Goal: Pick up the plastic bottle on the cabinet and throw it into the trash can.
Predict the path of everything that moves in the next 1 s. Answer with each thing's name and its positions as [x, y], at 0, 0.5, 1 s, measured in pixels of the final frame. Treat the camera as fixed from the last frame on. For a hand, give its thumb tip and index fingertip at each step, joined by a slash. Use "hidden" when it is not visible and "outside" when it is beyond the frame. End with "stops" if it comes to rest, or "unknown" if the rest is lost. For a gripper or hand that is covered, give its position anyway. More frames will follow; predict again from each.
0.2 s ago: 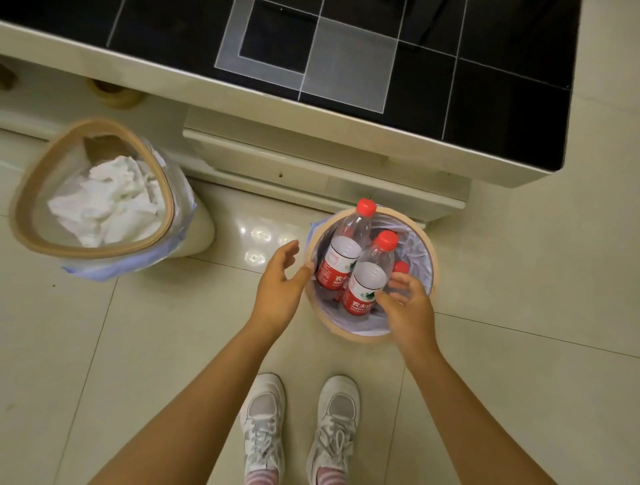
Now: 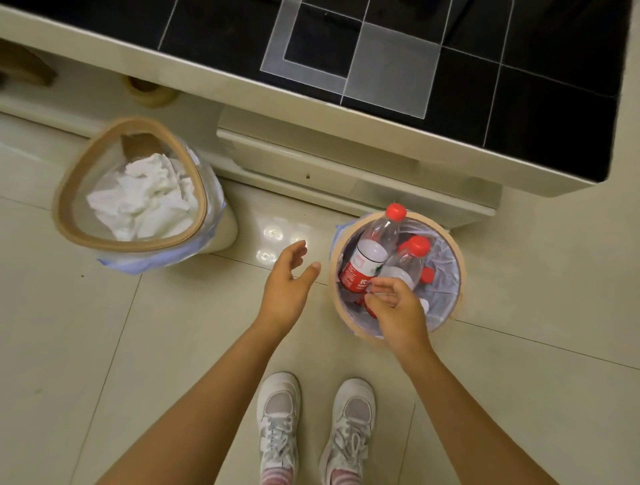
left hand: [317, 262]/[306, 240] [271, 263]/[262, 240] [208, 243]/[197, 221]
right hand: [369, 296]/[372, 283] [302, 275]/[308, 259] [249, 255]/[256, 238]

